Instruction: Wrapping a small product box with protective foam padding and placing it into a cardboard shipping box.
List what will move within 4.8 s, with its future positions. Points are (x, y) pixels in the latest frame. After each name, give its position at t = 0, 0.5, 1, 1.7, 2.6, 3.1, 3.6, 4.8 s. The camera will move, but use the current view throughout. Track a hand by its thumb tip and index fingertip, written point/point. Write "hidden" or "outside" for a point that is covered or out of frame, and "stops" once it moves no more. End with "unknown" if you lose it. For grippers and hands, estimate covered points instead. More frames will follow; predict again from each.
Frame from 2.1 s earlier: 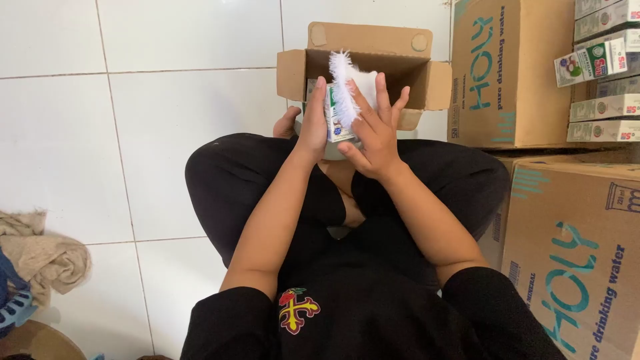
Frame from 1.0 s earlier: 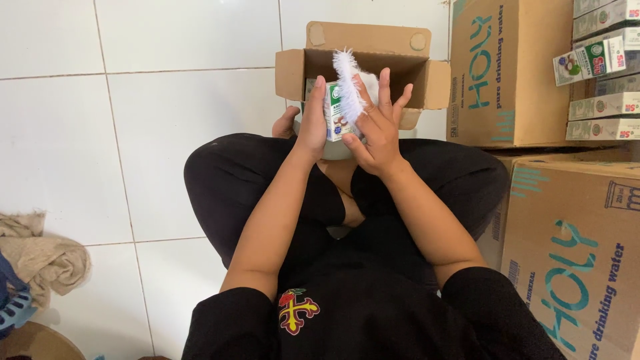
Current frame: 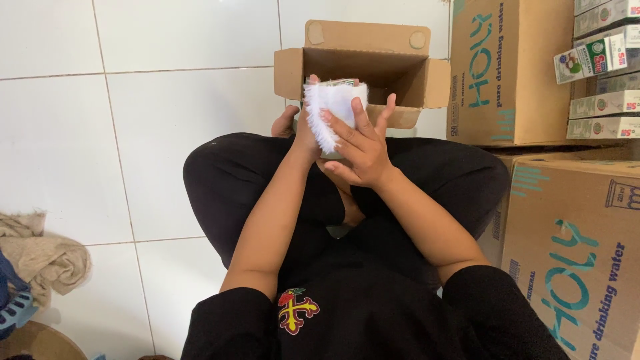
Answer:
white fluffy cloth pad: (334, 114) (342, 111) (341, 106) (350, 100) (339, 113) (350, 103) (337, 111) (345, 107)
left hand: (329, 92)/(338, 86) (325, 64)/(356, 76) (322, 73)/(345, 80) (310, 65)/(345, 78) (311, 58)/(350, 82) (315, 69)/(341, 84) (320, 57)/(352, 81) (318, 61)/(351, 74)
right hand: (322, 166)/(329, 147) (330, 157)/(336, 138) (323, 162)/(337, 143) (337, 149)/(346, 137) (324, 153)/(335, 146) (330, 151)/(342, 138) (321, 160)/(333, 143) (326, 153)/(341, 144)

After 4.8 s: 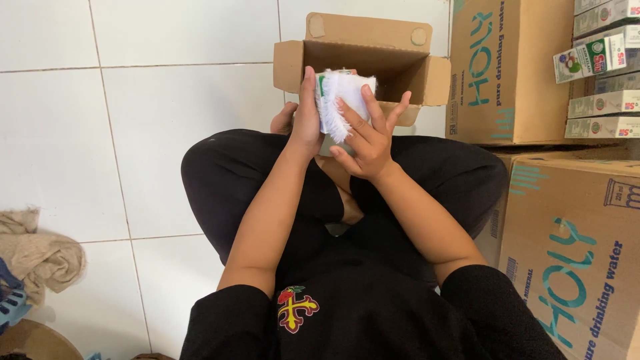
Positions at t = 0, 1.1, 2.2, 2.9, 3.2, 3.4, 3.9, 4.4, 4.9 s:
white fluffy cloth pad: (346, 103) (348, 98) (357, 87) stops
left hand: (321, 56)/(352, 70) (332, 65)/(341, 65) stops
right hand: (327, 149)/(341, 140) (323, 149)/(341, 141) (333, 138)/(351, 132) stops

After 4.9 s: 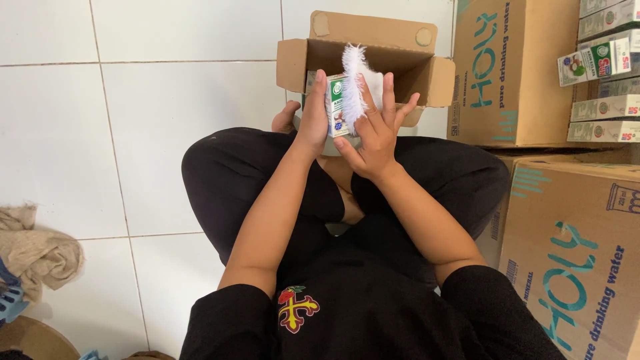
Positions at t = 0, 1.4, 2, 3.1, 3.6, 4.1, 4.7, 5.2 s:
white fluffy cloth pad: (360, 86) (359, 85) (360, 84) (355, 88) (348, 96) (339, 89) (338, 83) (340, 88)
left hand: (338, 67)/(350, 72) (338, 63)/(348, 73) (339, 64)/(348, 72) (338, 68)/(346, 71) (324, 61)/(340, 65) (325, 65)/(350, 67) (330, 64)/(346, 68) (319, 68)/(345, 71)
right hand: (332, 137)/(351, 129) (333, 135)/(349, 127) (334, 133)/(350, 128) (320, 134)/(343, 125) (315, 148)/(339, 140) (304, 137)/(325, 122) (305, 132)/(327, 116) (306, 142)/(327, 125)

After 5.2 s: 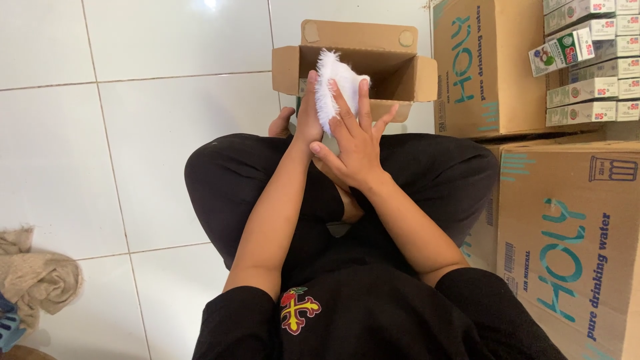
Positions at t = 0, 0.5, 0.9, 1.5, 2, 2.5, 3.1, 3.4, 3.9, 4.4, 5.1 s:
white fluffy cloth pad: (338, 89) (333, 80) (350, 81) (352, 104) (354, 94) (344, 107) (343, 100) (347, 110) (347, 98) (346, 108) (344, 110)
left hand: (317, 71)/(340, 75) (312, 72)/(342, 74) (313, 76)/(339, 91) (328, 69)/(340, 77) (327, 67)/(342, 68) (323, 72)/(337, 72) (324, 75)/(334, 76) (327, 69)/(331, 70) (322, 69)/(325, 72) (328, 66)/(332, 71) (313, 75)/(335, 98)
right hand: (309, 141)/(327, 125) (311, 119)/(333, 116) (329, 120)/(347, 121) (320, 159)/(338, 140) (322, 146)/(343, 131) (310, 165)/(327, 132) (306, 158)/(326, 136) (315, 163)/(331, 132) (311, 153)/(333, 140) (317, 161)/(332, 137) (313, 156)/(339, 157)

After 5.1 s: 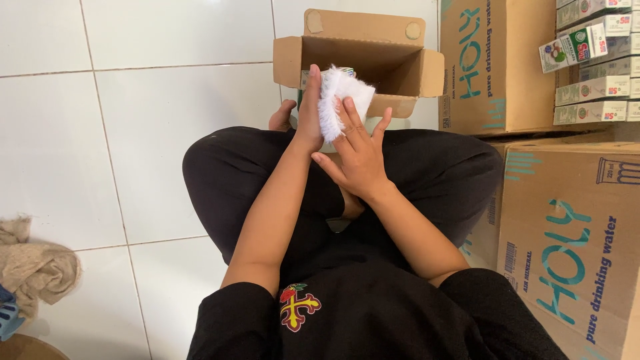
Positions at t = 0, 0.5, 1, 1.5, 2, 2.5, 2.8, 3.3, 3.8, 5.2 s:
white fluffy cloth pad: (345, 102) (355, 101) (348, 100) (336, 68) (346, 91) (348, 108) (349, 111) (345, 77) (347, 82) (346, 76)
left hand: (313, 65)/(335, 89) (315, 66)/(344, 81) (316, 67)/(342, 79) (328, 70)/(346, 84) (312, 70)/(324, 64) (313, 66)/(342, 84) (314, 67)/(345, 81) (316, 64)/(353, 68) (313, 65)/(346, 84) (311, 66)/(347, 74)
right hand: (312, 149)/(338, 151) (327, 144)/(339, 116) (316, 148)/(342, 149) (302, 128)/(336, 117) (305, 154)/(338, 143) (311, 164)/(341, 156) (313, 164)/(342, 157) (308, 137)/(336, 124) (307, 146)/(336, 131) (306, 136)/(335, 128)

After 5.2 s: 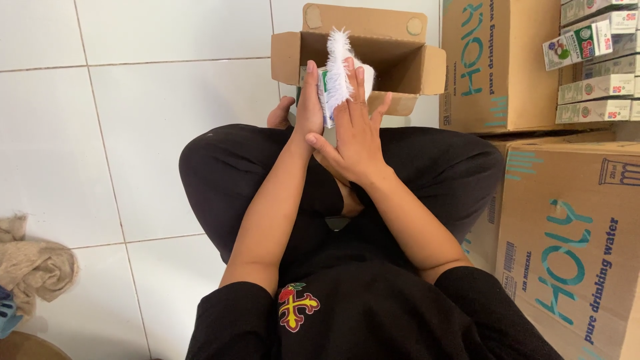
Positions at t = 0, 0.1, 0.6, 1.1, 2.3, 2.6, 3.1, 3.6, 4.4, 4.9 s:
small green and white coconut milk carton: (334, 96) (334, 96) (327, 93) (329, 96) (340, 106) (351, 112) (381, 95) (392, 120) (372, 81) (370, 64)
white fluffy cloth pad: (347, 73) (348, 76) (350, 96) (357, 102) (366, 103) (378, 104) (413, 94) (427, 102) (398, 72) (400, 62)
left hand: (311, 62)/(348, 71) (309, 62)/(348, 70) (336, 69)/(340, 72) (323, 72)/(330, 67) (325, 87)/(346, 68) (332, 87)/(360, 74) (370, 65)/(389, 76) (384, 88)/(395, 91) (358, 48)/(378, 42) (357, 33)/(369, 43)
right hand: (306, 134)/(336, 126) (307, 137)/(334, 129) (331, 135)/(333, 125) (352, 136)/(344, 130) (371, 139)/(364, 142) (382, 134)/(384, 148) (421, 112)/(432, 133) (433, 118)/(448, 142) (402, 104)/(396, 100) (376, 104)/(397, 99)

